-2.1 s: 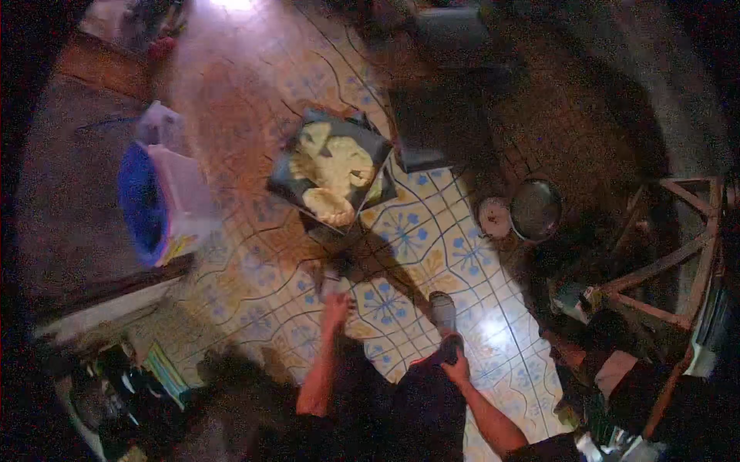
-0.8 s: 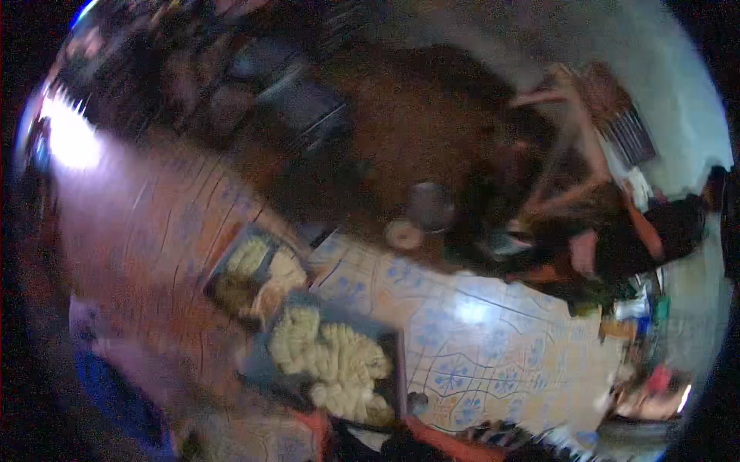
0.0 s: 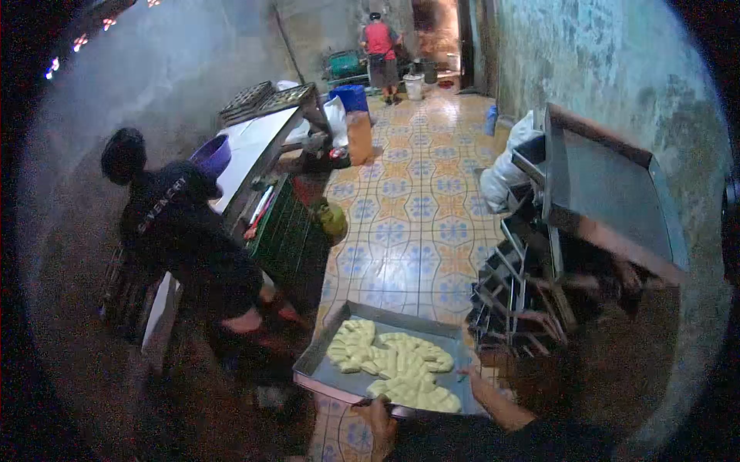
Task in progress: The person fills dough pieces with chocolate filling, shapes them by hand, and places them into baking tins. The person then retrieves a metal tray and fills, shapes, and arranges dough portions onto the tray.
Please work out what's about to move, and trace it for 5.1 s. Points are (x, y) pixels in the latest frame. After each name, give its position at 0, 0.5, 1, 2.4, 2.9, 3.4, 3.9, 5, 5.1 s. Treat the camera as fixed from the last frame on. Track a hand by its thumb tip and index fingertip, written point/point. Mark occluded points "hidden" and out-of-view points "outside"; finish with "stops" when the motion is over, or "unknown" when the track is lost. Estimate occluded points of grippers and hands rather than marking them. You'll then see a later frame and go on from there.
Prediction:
metal tray: (390, 360) (383, 231) (350, 158) (314, 151) (314, 151) (314, 151) (312, 155) (304, 152) (304, 152)
dough piece: hidden hidden hidden hidden (296, 122) (286, 120) (307, 114) (287, 109) (270, 117)
left hand: (394, 401)/(377, 392) (361, 241)/(352, 245) (332, 150)/(328, 153) (325, 130)/(318, 130) (309, 131)/(298, 134) (299, 137)/(290, 139) (299, 156)/(291, 155) (281, 125)/(282, 122) (262, 130)/(264, 131)
right hand: (465, 377)/(461, 373) (436, 239)/(434, 241) (390, 149)/(389, 150) (315, 115)/(312, 118) (300, 128)/(292, 131) (288, 128)/(282, 130) (308, 121)/(305, 124) (298, 114)/(288, 130) (295, 114)/(285, 131)

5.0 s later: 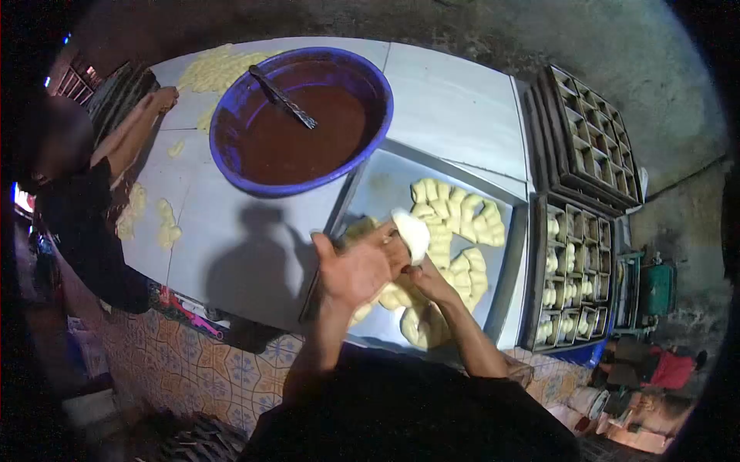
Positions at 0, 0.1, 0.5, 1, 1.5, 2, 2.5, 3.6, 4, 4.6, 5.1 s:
dough piece: (410, 234) (370, 169) (346, 155) (402, 248) (406, 270) (383, 200) hidden (385, 193) stops
dough piece: hidden hidden hidden hidden hidden hidden (431, 158) (383, 172) (363, 178) (421, 261) (428, 289)
left hand: (320, 222)/(393, 211) (304, 151)/(363, 150) (345, 112)/(354, 156) (402, 264)/(400, 238) (406, 265)/(402, 262) (374, 234)/(368, 211) (408, 208)/(399, 186) (352, 130)/(338, 142) (363, 159)/(374, 178) (410, 280)/(399, 243) (426, 288)/(425, 282)
right hand: (408, 273)/(393, 227) (414, 262)/(400, 214) (409, 237)/(405, 215) (410, 268)/(412, 250) (411, 260)/(415, 243) (393, 197)/(391, 186) (426, 162)/(429, 153) (401, 246)/(412, 194) (403, 218)/(397, 204) (428, 275)/(427, 261) (429, 294)/(433, 281)

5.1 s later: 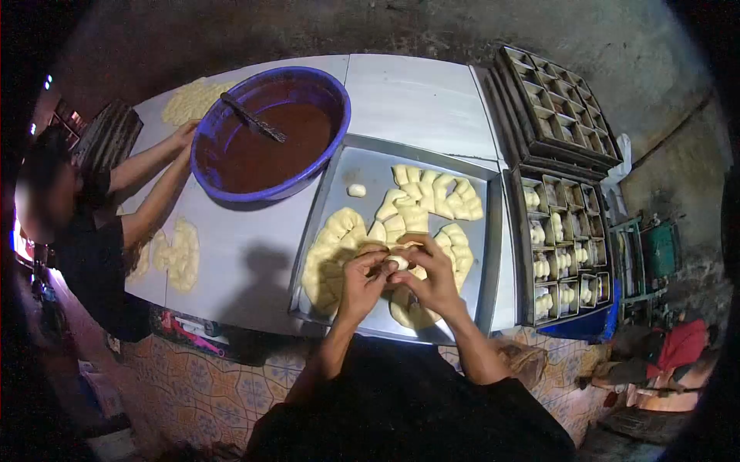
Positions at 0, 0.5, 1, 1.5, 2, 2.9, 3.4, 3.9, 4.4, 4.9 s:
dough piece: (397, 263) (363, 241) (353, 181) stops
dough piece: hidden hidden hidden hidden (393, 161) (368, 181) (324, 143) (376, 228) (390, 267) (391, 264)
left hand: (395, 263)/(395, 259) (362, 240)/(343, 206) (347, 223)/(345, 211) (382, 209)/(364, 190) (362, 214)/(362, 200) (299, 168)/(353, 161) (317, 121)/(329, 146) (368, 233)/(366, 218) (388, 264)/(378, 244) (389, 279)/(391, 256)
right hand: (397, 267)/(399, 254) (369, 239)/(354, 224) (370, 180)/(355, 170) (360, 183)/(346, 172) (396, 159)/(394, 152) (402, 221)/(389, 173) (380, 198)/(378, 185) (407, 218)/(406, 209) (402, 254)/(397, 252) (407, 270)/(403, 261)

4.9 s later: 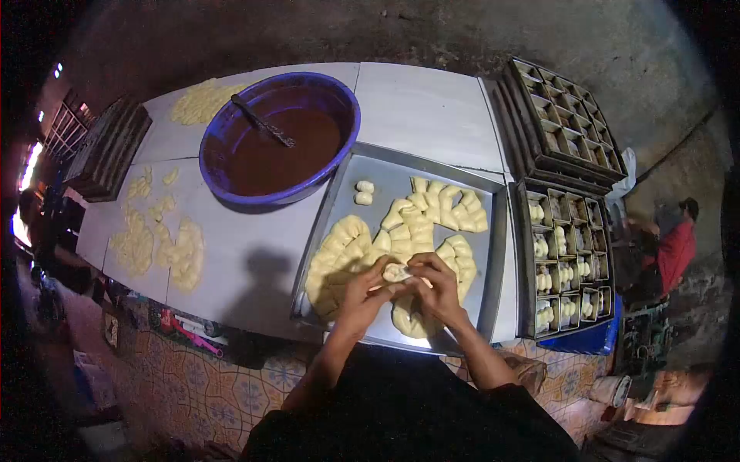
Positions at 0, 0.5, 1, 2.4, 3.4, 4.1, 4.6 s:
dough piece: (363, 198) (363, 198) (363, 198) (553, 256) hidden hidden hidden
dough piece: (365, 186) (365, 186) (365, 186) (560, 255) hidden hidden hidden
dough piece: (395, 273) (388, 283) (372, 258) (567, 254) hidden hidden hidden
dough piece: hidden hidden hidden hidden (411, 203) (371, 229) (373, 250)
left hand: (393, 287)/(396, 265) (388, 279)/(385, 278) (362, 259)/(354, 236) (383, 260)/(382, 256) (424, 297)/(430, 276) (352, 270)/(338, 242) (368, 258)/(364, 244)
right hand: (411, 280)/(408, 270) (395, 286)/(391, 274) (376, 256)/(364, 243) (553, 254)/(568, 238) (420, 205)/(413, 192) (371, 232)/(375, 212) (371, 250)/(371, 236)

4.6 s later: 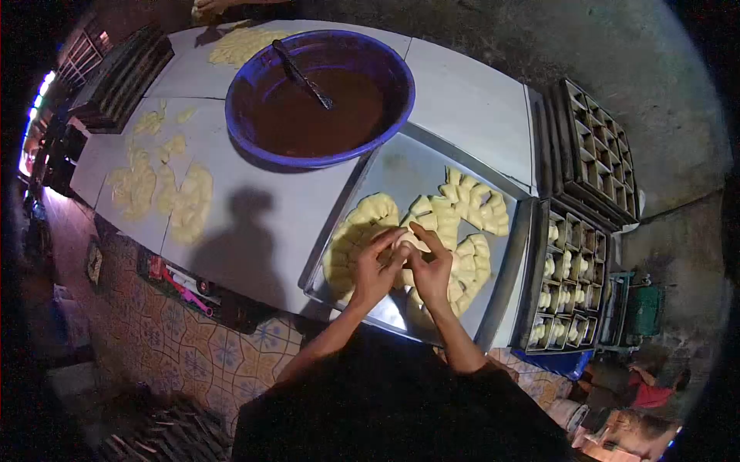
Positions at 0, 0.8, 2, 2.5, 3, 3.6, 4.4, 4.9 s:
dough piece: (409, 241) hidden (409, 256) (412, 269) (415, 268) (404, 244) (401, 180) (401, 180)
dough piece: hidden hidden hidden hidden hidden hidden (420, 218) (402, 244)
left hand: (404, 249)/(401, 234) (364, 102)/(359, 118) (407, 262)/(406, 247) (411, 279)/(418, 263) (415, 270)/(413, 265) (402, 232)/(395, 196) (402, 235)/(404, 222) (365, 240)/(401, 233)
right hand: (408, 242)/(410, 226) (435, 227)/(432, 196) (427, 264)/(423, 252) (422, 294)/(421, 281) (422, 273)/(419, 260) (403, 238)/(394, 215) (424, 217)/(418, 198) (395, 256)/(390, 218)

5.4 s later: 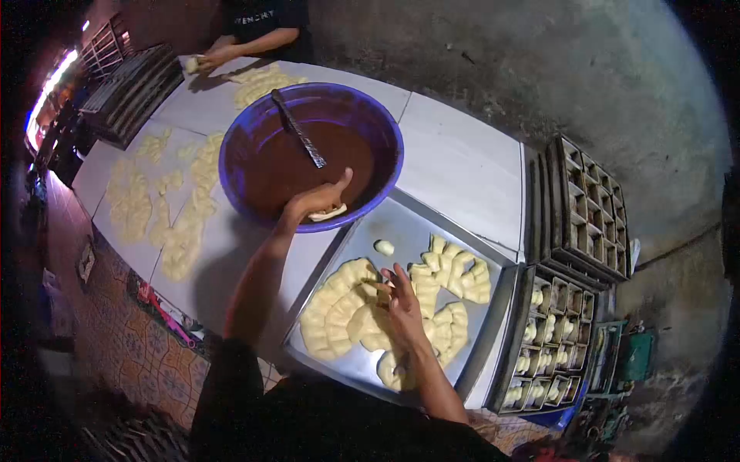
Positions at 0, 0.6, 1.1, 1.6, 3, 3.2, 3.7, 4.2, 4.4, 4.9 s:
dough piece: (328, 213) (381, 294) (388, 326) (389, 331) (391, 236) stops
dough piece: hidden hidden hidden hidden hidden (383, 296) (372, 319) (371, 245) (371, 259) (373, 285)
left hand: (348, 172)/(340, 202) (375, 306)/(371, 290) (371, 337)/(376, 326) (373, 348)/(381, 329) (346, 297)/(348, 286) (350, 305)/(353, 297) (378, 325)/(375, 310) (312, 223)/(367, 224) (349, 177)/(337, 185) (367, 273)/(373, 269)
right hand: (393, 298)/(397, 264) (389, 309)/(395, 294) (384, 344)/(386, 337) (387, 344)/(386, 335) (402, 259)/(396, 240) (388, 297)/(388, 290) (386, 314)/(379, 302) (398, 317)/(390, 265) (399, 299)/(388, 265) (389, 289)/(380, 290)

